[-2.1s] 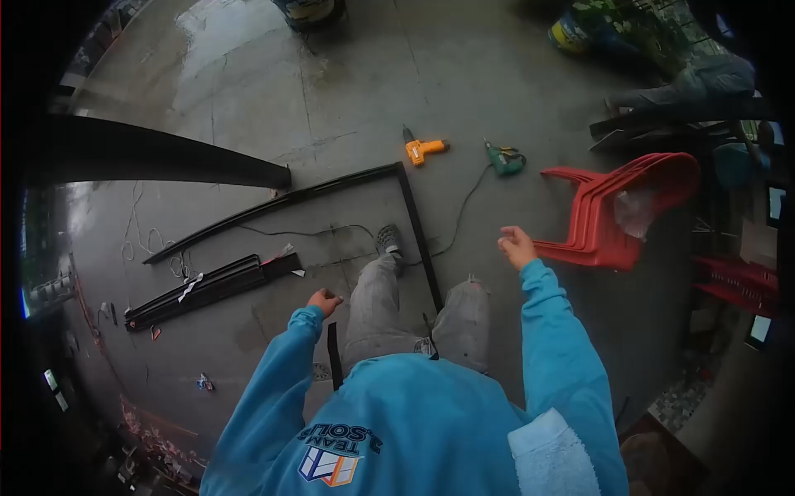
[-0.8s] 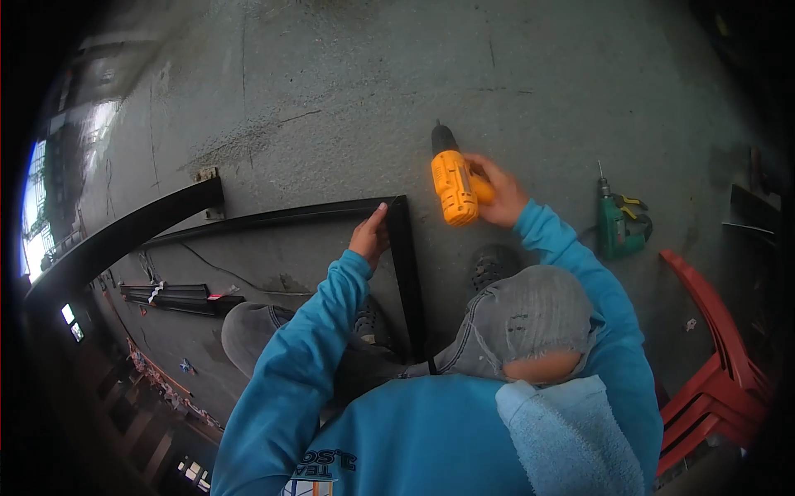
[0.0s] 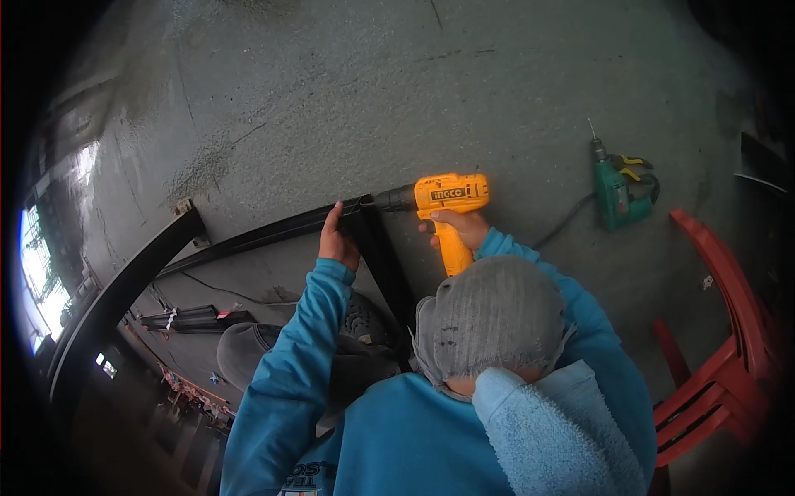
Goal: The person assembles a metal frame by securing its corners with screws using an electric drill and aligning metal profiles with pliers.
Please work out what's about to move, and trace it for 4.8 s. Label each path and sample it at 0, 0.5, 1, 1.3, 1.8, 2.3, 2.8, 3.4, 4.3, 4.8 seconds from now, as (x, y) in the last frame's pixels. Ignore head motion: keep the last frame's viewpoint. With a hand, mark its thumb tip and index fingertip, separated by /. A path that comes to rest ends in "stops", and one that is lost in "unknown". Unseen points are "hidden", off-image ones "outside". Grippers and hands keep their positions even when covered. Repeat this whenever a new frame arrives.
orange cordless drill: (447, 201) (445, 204) (446, 205) (447, 205) (448, 204) (452, 198) (454, 191) (487, 186) (435, 215) (407, 222)
long black metal profile with blue tape: (255, 238) (256, 241) (255, 240) (255, 241) (259, 240) (256, 242) (255, 243) (241, 245) (276, 232) (291, 224)
short black metal profile: (390, 270) (385, 270) (385, 271) (384, 271) (385, 272) (385, 276) (385, 277) (389, 288) (389, 273) (393, 266)
left hand: (337, 202)/(356, 201) (338, 210)/(356, 209) (338, 209)/(357, 209) (340, 211)/(357, 212) (339, 211)/(357, 213) (337, 210)/(357, 212) (332, 211)/(353, 219) (371, 212)/(366, 203) (370, 233)/(350, 212) (368, 225)/(349, 215)
right hand: (433, 213)/(430, 210) (433, 213)/(428, 211) (431, 213)/(428, 212) (428, 212)/(425, 215) (430, 207)/(427, 214) (436, 206)/(430, 211) (440, 202)/(435, 207) (470, 195)/(463, 196) (430, 221)/(421, 221) (433, 218)/(420, 219)

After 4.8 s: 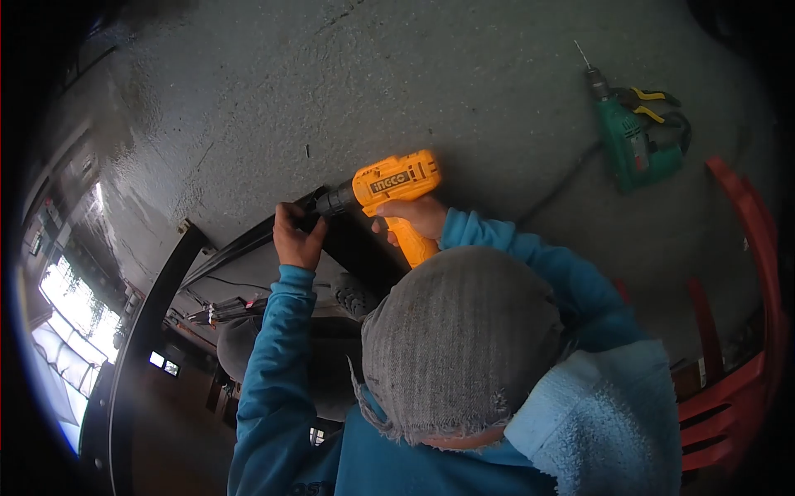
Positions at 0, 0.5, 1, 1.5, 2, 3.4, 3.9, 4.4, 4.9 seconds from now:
orange cordless drill: (393, 187) (393, 188) (393, 191) (389, 196) (385, 194) (420, 166) (519, 115) (526, 125) (453, 206)
long black metal profile with blue tape: (242, 244) (236, 240) (234, 246) (228, 258) (228, 261) (224, 264) (234, 254) stops
left hand: (323, 220)/(300, 214) (314, 226)/(287, 228) (310, 227)/(286, 230) (307, 232)/(287, 232) (297, 221)/(292, 223) (323, 200)/(320, 190) (372, 185)/(365, 171) (361, 170)/(356, 168) (351, 177)/(349, 168)
right hand: (379, 206)/(374, 204) (381, 215)/(373, 202) (381, 217)/(373, 209) (376, 224)/(371, 216) (369, 220)/(369, 213) (412, 185)/(411, 181) (513, 110)/(497, 99) (515, 146)/(523, 142) (434, 182)/(458, 164)

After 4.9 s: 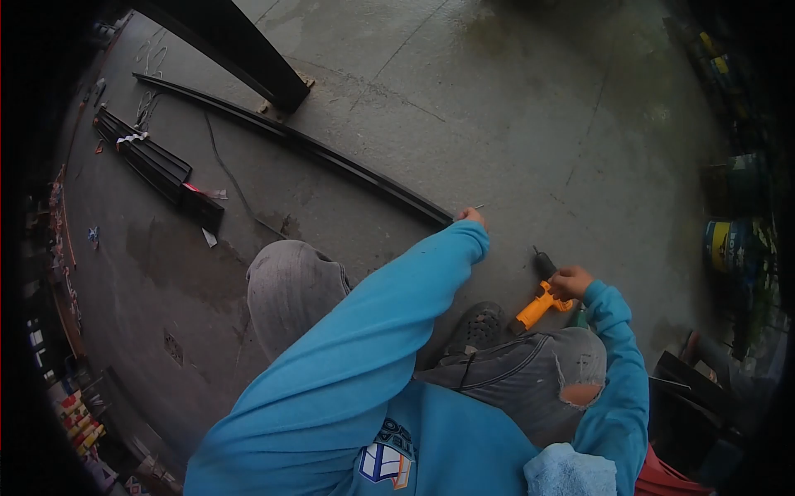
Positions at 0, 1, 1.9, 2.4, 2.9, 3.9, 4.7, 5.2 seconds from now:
long black metal profile with blue tape: (304, 145) (287, 135) (153, 48) hidden hidden (220, 120) (230, 127) (297, 139)
short black metal profile: (406, 293) (406, 293) (406, 293) (406, 293) (406, 293) (406, 293) (406, 293) (410, 275)
left hand: (468, 237)/(467, 233) (436, 215)/(449, 193) (582, 55)/outside unknown
right hand: (551, 279)/(550, 282) (451, 261)/(460, 267) (323, 111)/(338, 51) unknown

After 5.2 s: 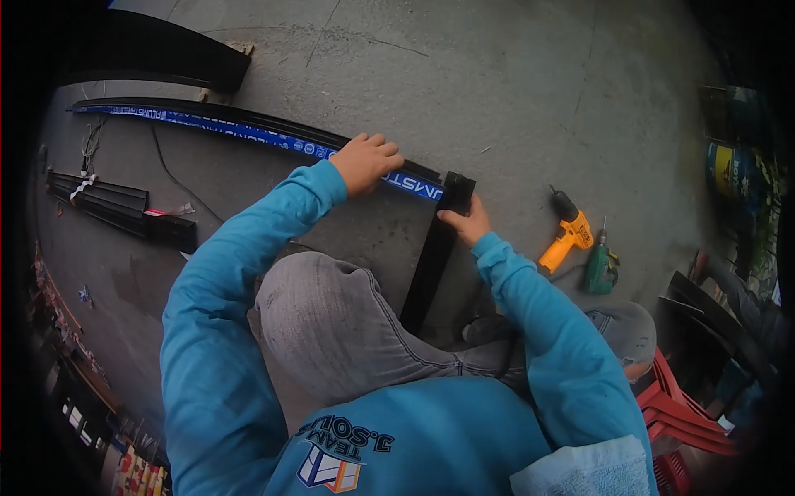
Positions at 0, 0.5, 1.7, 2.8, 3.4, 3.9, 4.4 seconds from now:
long black metal profile with blue tape: (255, 126) (294, 121) (270, 148) (225, 183) (239, 203) (247, 206) (247, 202)
short black metal profile: (435, 254) (439, 256) (423, 271) stops
yellow-handled pliers: (612, 258) (612, 258) (610, 253) (510, 325) (498, 340) (488, 344) (479, 342)
left hand: (370, 176)/(390, 164) (399, 174)/(411, 166) (360, 211)/(392, 177) (377, 249)/(439, 188) (387, 264)/(451, 218) stops
right hand: (442, 210)/(457, 190) (445, 220)/(449, 200) (605, 259)/(616, 246) (541, 322)/(485, 289) (524, 324)/(485, 319) (526, 323)/(480, 333) (520, 328)/(477, 329)

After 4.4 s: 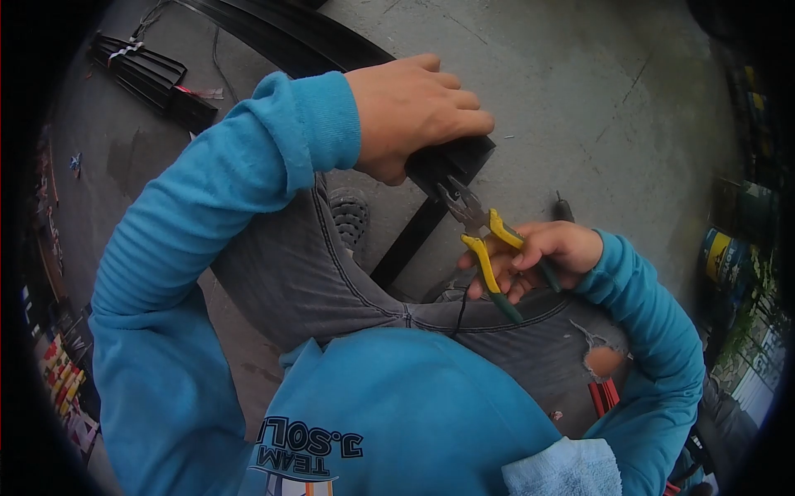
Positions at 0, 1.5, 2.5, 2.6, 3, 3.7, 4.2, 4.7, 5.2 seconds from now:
long black metal profile with blue tape: (308, 40) (314, 54) (310, 61) (308, 61) (310, 60) (308, 68) (297, 62) (310, 47) (315, 42)
yellow-handled pliers: (483, 228) (484, 226) (490, 255) (500, 257) (499, 226) (488, 226) (482, 234) (562, 172) (553, 178)
left hand: (398, 156)/(474, 127) (396, 164)/(471, 138) (392, 179)/(469, 151) (391, 179)/(468, 151) (390, 180)/(467, 153) (388, 187)/(460, 163) (376, 200)/(451, 171) (394, 184)/(463, 154) (399, 187)/(469, 153)
right hand: (519, 260)/(466, 262) (517, 246)/(472, 274) (510, 288)/(476, 289) (523, 296)/(483, 289) (523, 273)/(482, 273) (497, 251)/(497, 274) (494, 272)/(472, 287) (552, 190)/(552, 188) (549, 196)/(548, 191)

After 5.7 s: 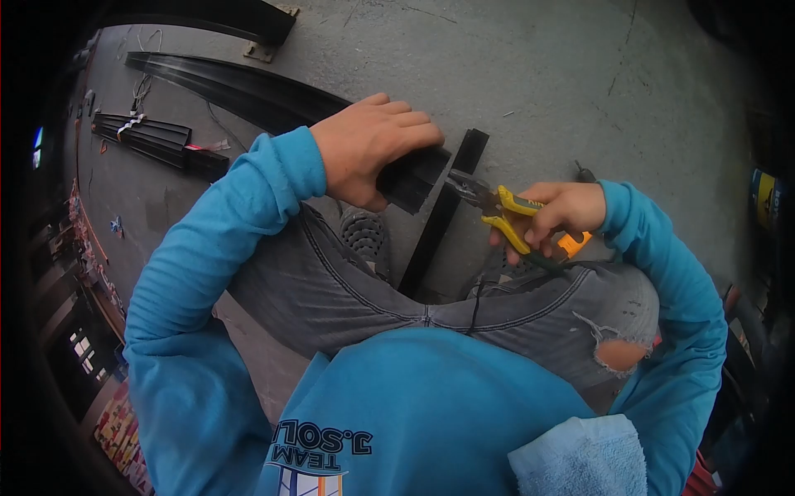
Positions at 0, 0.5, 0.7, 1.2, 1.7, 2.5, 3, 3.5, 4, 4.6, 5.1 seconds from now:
long black metal profile with blue tape: (267, 99) (268, 100) (268, 105) (269, 94) (294, 69) (336, 77) (363, 79) (381, 74) (385, 75) (326, 91) (287, 102)
short black metal profile: (440, 217) (440, 217) (440, 217) (440, 217) (434, 191) (459, 187) (487, 206) (503, 210) (500, 215) (477, 210) (454, 210)
yellow-handled pliers: (497, 206) (484, 195) (485, 204) (541, 156) (575, 134) stops
left hand: (380, 189)/(434, 142) (377, 188)/(433, 141) (378, 194)/(435, 148) (384, 181)/(439, 138) (403, 141)/(428, 118) (452, 152)/(463, 140) (455, 156)/(479, 134) (473, 167)/(485, 151) (481, 167)/(489, 152) (405, 145)/(423, 118) (386, 176)/(430, 156)
right hand: (535, 240)/(500, 240) (511, 226)/(488, 248) (503, 226)/(490, 250) (555, 184)/(544, 182) (463, 183)/(482, 169) (475, 178)/(469, 164) (483, 182)/(479, 174) (493, 187)/(495, 155) (485, 182)/(490, 157) (458, 166)/(475, 151) (468, 164)/(471, 150)

